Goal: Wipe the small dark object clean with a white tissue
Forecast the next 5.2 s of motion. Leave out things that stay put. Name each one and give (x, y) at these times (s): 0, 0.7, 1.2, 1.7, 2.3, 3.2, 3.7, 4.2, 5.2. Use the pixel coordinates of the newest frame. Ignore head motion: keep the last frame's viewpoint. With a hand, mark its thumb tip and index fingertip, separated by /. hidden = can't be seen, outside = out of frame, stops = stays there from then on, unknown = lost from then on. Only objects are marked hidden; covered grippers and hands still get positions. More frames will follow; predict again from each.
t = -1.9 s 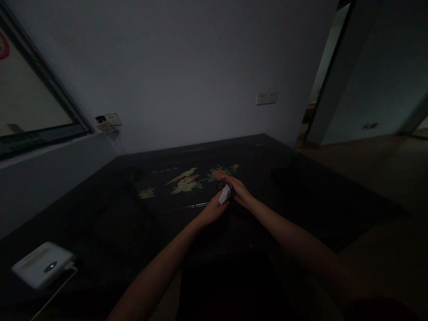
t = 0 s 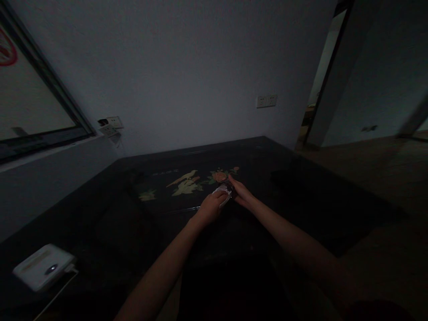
left hand: (223, 206)/(232, 197) (223, 199)/(226, 191) (224, 196)/(226, 186) (226, 202)/(232, 194) (224, 205)/(232, 195) (225, 206)/(233, 199) (228, 203)/(233, 196) (223, 203)/(230, 195) (228, 203)/(233, 193)
right hand: (227, 175)/(223, 181) (227, 188)/(222, 180) (227, 177)/(223, 178) stops

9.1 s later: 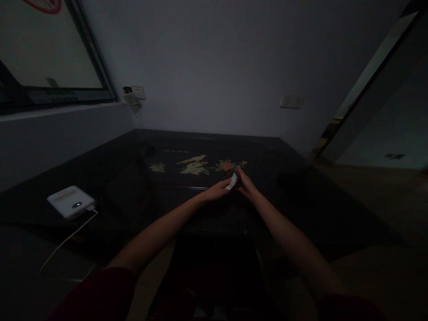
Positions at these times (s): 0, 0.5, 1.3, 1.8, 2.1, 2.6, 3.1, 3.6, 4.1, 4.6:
right hand: (237, 166)/(230, 172) (235, 166)/(230, 173) (236, 167)/(228, 173) (235, 166)/(227, 173) (235, 166)/(229, 173) (235, 166)/(228, 173) (235, 166)/(228, 172) (236, 165)/(229, 173) (231, 174)/(229, 171) (234, 167)/(230, 167)

